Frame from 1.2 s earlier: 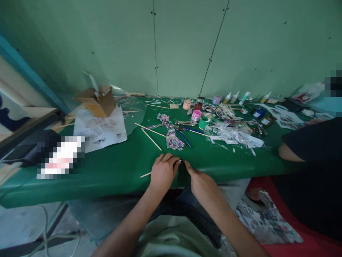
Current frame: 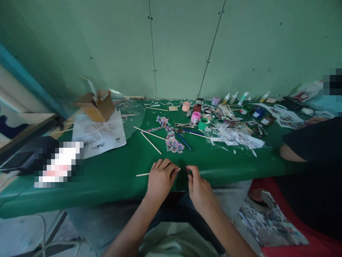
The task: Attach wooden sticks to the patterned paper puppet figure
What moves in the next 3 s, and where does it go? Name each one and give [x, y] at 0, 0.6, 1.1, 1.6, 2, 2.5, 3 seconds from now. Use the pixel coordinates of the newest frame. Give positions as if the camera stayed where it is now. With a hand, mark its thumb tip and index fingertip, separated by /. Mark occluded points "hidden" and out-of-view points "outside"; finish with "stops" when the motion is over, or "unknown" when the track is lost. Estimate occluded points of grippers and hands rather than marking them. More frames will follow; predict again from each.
thin wooden stick: [157, 172] [157, 175] [157, 176] [156, 175] [172, 175] [170, 174] [146, 133]
slim dark craft knife: [191, 175] [186, 176] [183, 175] [186, 173] [192, 180] [194, 172] [205, 149]
left hand: [178, 168]/[177, 170] [176, 169]/[178, 170] [175, 168]/[177, 170] [174, 168]/[174, 169] [173, 175]/[177, 180] [171, 172]/[174, 177] [163, 124]/[163, 126]
right hand: [190, 176]/[185, 169] [187, 176]/[183, 171] [188, 179]/[181, 169] [187, 173]/[182, 168] [186, 179]/[176, 168] [189, 172]/[181, 162] [198, 145]/[198, 143]

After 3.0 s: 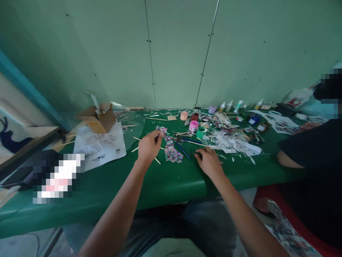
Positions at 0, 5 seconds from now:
slim dark craft knife: [204, 158] [211, 159]
left hand: [161, 135]/[162, 136] [151, 137]/[152, 141]

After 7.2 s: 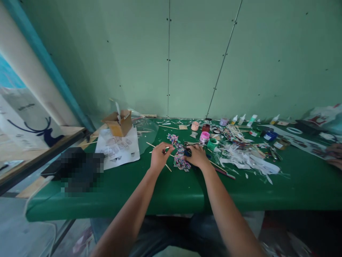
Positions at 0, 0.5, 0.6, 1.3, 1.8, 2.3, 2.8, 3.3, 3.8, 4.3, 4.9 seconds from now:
blue-handled cutting pliers: [191, 152] [192, 152] [192, 150] [191, 145] [180, 152] stops
left hand: [174, 146]/[173, 147] [170, 145]/[170, 146] [170, 145]/[170, 147] [167, 142]/[168, 145] [168, 142]/[170, 144] [170, 142]/[171, 144] [170, 142]/[172, 144] [170, 144]/[174, 145] stops
right hand: [184, 155]/[187, 146] [187, 155]/[192, 145] [188, 152]/[192, 143] [188, 144]/[186, 139] [178, 152]/[175, 146] [179, 153]/[177, 143] [178, 152]/[176, 146] stops

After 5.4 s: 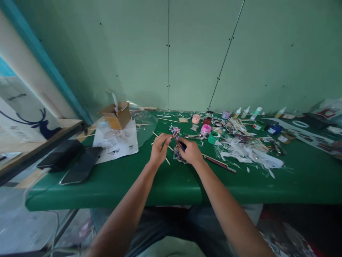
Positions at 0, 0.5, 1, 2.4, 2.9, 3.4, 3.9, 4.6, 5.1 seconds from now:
thin wooden stick: [161, 142] [159, 143] [159, 143] [155, 141] [155, 142] [156, 144] [162, 144] [163, 149] [168, 151]
blue-handled cutting pliers: [182, 146] [181, 144] [181, 144] [181, 146] [183, 147] [184, 148] [192, 150] [196, 159] [206, 170]
left hand: [170, 139]/[174, 138] [169, 138]/[172, 139] [169, 139]/[172, 140] [168, 140]/[171, 138] [169, 142]/[172, 141] [169, 142]/[172, 142] [176, 145]/[179, 143] [178, 151]/[182, 149] [182, 156]/[186, 156]
right hand: [179, 146]/[175, 141] [180, 146]/[178, 142] [180, 147]/[179, 141] [180, 149]/[179, 143] [181, 150]/[179, 145] [181, 150]/[180, 146] [189, 153]/[186, 151] [190, 164]/[192, 165] [199, 175]/[198, 175]

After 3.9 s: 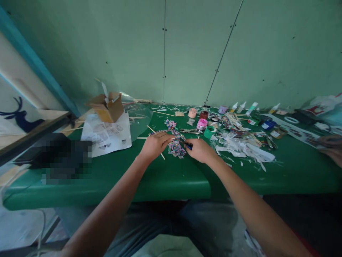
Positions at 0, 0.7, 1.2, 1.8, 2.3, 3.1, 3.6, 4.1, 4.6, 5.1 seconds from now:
thin wooden stick: [156, 138] [158, 144] [162, 146] [162, 146] [164, 147] [165, 149] [162, 145] [160, 144] stops
blue-handled cutting pliers: [188, 145] [192, 154] [202, 165] [196, 156] [202, 166] [199, 162] [194, 155] [190, 155] [184, 150] [184, 149]
left hand: [171, 140]/[175, 138] [173, 146]/[177, 144] [177, 151]/[182, 151] [177, 150]/[181, 150] [178, 152]/[183, 152] [179, 153]/[182, 153] [177, 147]/[179, 145] [171, 143]/[173, 141] stops
right hand: [185, 148]/[182, 146] [186, 160]/[187, 160] [194, 170]/[193, 171] [198, 158]/[197, 157] [194, 172]/[193, 172] [193, 169]/[195, 170] [193, 158]/[194, 155] [187, 153]/[188, 146] [180, 151]/[181, 145] [183, 152]/[183, 145]

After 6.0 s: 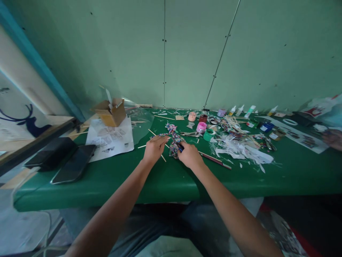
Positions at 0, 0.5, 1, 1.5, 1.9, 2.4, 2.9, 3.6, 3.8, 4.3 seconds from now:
blue-handled cutting pliers: [180, 146] [183, 149] [182, 149] [186, 145] [185, 148] [189, 147] [190, 147] stops
left hand: [167, 140]/[170, 138] [168, 141]/[171, 142] [169, 140]/[172, 139] [169, 138]/[173, 139] [170, 140]/[174, 138] [172, 140]/[175, 141] [172, 138]/[176, 137] [173, 139]/[176, 140] stops
right hand: [178, 150]/[178, 146] [183, 152]/[182, 147] [181, 151]/[179, 150] [186, 150]/[184, 143] [183, 151]/[181, 151] [189, 152]/[186, 145] [189, 151]/[186, 146] [190, 152]/[186, 148] [189, 152]/[185, 149] [190, 154]/[187, 153]

